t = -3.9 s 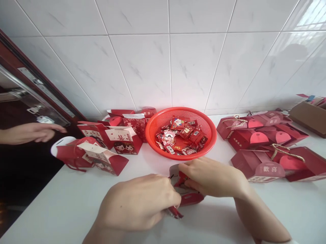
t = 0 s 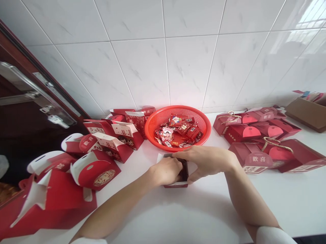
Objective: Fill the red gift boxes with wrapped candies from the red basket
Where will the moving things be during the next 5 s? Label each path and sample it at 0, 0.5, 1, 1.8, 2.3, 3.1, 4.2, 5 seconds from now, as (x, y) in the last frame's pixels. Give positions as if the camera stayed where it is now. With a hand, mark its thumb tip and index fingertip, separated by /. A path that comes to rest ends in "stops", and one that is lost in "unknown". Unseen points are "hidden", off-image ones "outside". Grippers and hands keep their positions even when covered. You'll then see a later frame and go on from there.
small red gift box with cord handles: hidden (177, 174) (176, 176) (175, 174) (175, 172) (176, 171) (180, 175) (186, 173)
left hand: (182, 178)/(178, 178) (177, 174)/(180, 177) (179, 190)/(180, 162) (175, 181)/(173, 151) (175, 180)/(167, 150) (170, 172)/(174, 166) (176, 171)/(177, 168) (179, 176)/(175, 159)

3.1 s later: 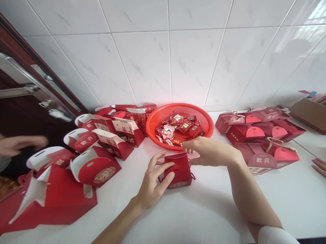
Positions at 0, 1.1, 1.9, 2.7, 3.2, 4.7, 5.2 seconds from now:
small red gift box with cord handles: (178, 170) (181, 175) (189, 175) (199, 177) (211, 165) (232, 155) (256, 158)
dusty red gift box with white characters: (256, 158) (256, 158) (256, 158) (256, 158) (256, 158) (256, 158) (292, 157)
left hand: (171, 171)/(175, 165) (177, 170)/(179, 167) (181, 176)/(177, 157) (200, 162)/(203, 145) (222, 172)/(218, 142) (193, 153)/(196, 139) (195, 159)/(198, 146)
right hand: (191, 161)/(187, 157) (190, 186)/(180, 159) (207, 162)/(204, 154) (200, 157)/(195, 154) (208, 154)/(207, 146) (218, 163)/(210, 165) (251, 165)/(236, 166)

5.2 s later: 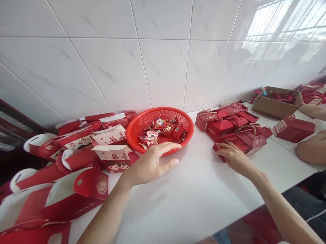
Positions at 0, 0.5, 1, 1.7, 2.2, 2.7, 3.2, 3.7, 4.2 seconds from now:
small red gift box with cord handles: (230, 147) (243, 139) stops
red and cream gift box with cartoon couple: (115, 159) (115, 159) (115, 159) (115, 161) (144, 165) (167, 162) (169, 168) (159, 160) (160, 161)
red plastic basket: (160, 131) (160, 131) (160, 131) (160, 131) (160, 131) (160, 131) (160, 131) (163, 125) (170, 125)
dusty red gift box with white characters: (251, 141) (263, 132) stops
left hand: (180, 160)/(182, 147) (167, 149)/(169, 137) (122, 133)/(123, 123) (112, 154)/(113, 144) (145, 142)/(147, 147) (157, 139)/(159, 146) (167, 161)/(169, 145) (156, 156)/(161, 147) (156, 158)/(165, 147)
right hand: (228, 154)/(217, 157) (240, 146)/(230, 149) (179, 154)/(175, 143) (181, 139)/(180, 141) (160, 143)/(160, 139) (163, 140)/(177, 141) (165, 142)/(171, 148) (174, 145)/(177, 146) (184, 143)/(183, 140)

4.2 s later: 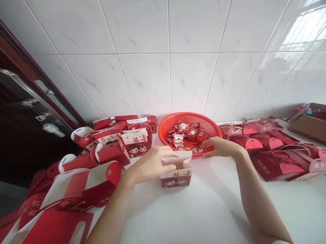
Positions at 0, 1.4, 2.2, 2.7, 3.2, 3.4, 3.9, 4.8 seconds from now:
bunch of red and white wrapped candies: hidden (192, 134) (184, 127) (179, 129) (173, 131) (173, 131) (173, 131) (178, 128)
left hand: (173, 167)/(183, 157) (174, 163)/(181, 157) (182, 133)/(179, 128) (185, 133)/(182, 131) (176, 126)/(173, 128) (177, 127)/(174, 128) (177, 127)/(174, 128) (181, 129)/(179, 131)
right hand: (203, 157)/(200, 152) (188, 137)/(188, 136) (188, 123)/(184, 124) (180, 132)/(182, 132) (190, 148)/(186, 143) (194, 154)/(187, 152) (196, 153)/(192, 150) (184, 126)/(185, 126)

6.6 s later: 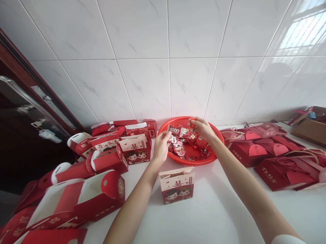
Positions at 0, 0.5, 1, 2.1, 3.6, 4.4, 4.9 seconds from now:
left hand: (174, 131)/(170, 136) (170, 130)/(168, 133) (171, 130)/(168, 134) (167, 129)/(164, 131) stops
right hand: (190, 121)/(190, 122) (181, 137)/(180, 137) (182, 140)/(183, 137) (180, 142)/(175, 138) (184, 144)/(180, 141) (178, 157)/(178, 152) (179, 135)/(177, 128)

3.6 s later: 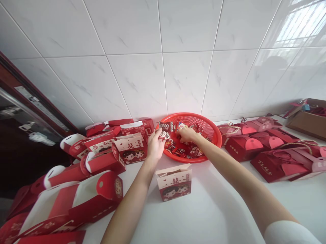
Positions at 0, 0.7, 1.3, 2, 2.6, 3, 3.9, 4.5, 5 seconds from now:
bunch of red and white wrapped candies: (165, 131) (165, 131) (165, 130) (169, 130) (176, 132) (194, 142) (179, 165) (181, 164) hidden
left hand: (164, 127)/(161, 129) (164, 128)/(161, 129) (164, 127)/(160, 129) (169, 128)/(165, 127) (169, 132)/(170, 125) (166, 182)/(168, 185) (169, 182)/(176, 168) (167, 182)/(177, 166) (169, 183)/(177, 165)
right hand: (181, 141)/(177, 138) (176, 155)/(175, 150) (175, 133)/(174, 125) (171, 132)/(174, 132) (179, 131)/(178, 128) (197, 140)/(196, 135) (182, 165)/(178, 168) (186, 166)/(187, 169) (186, 169)/(180, 168)

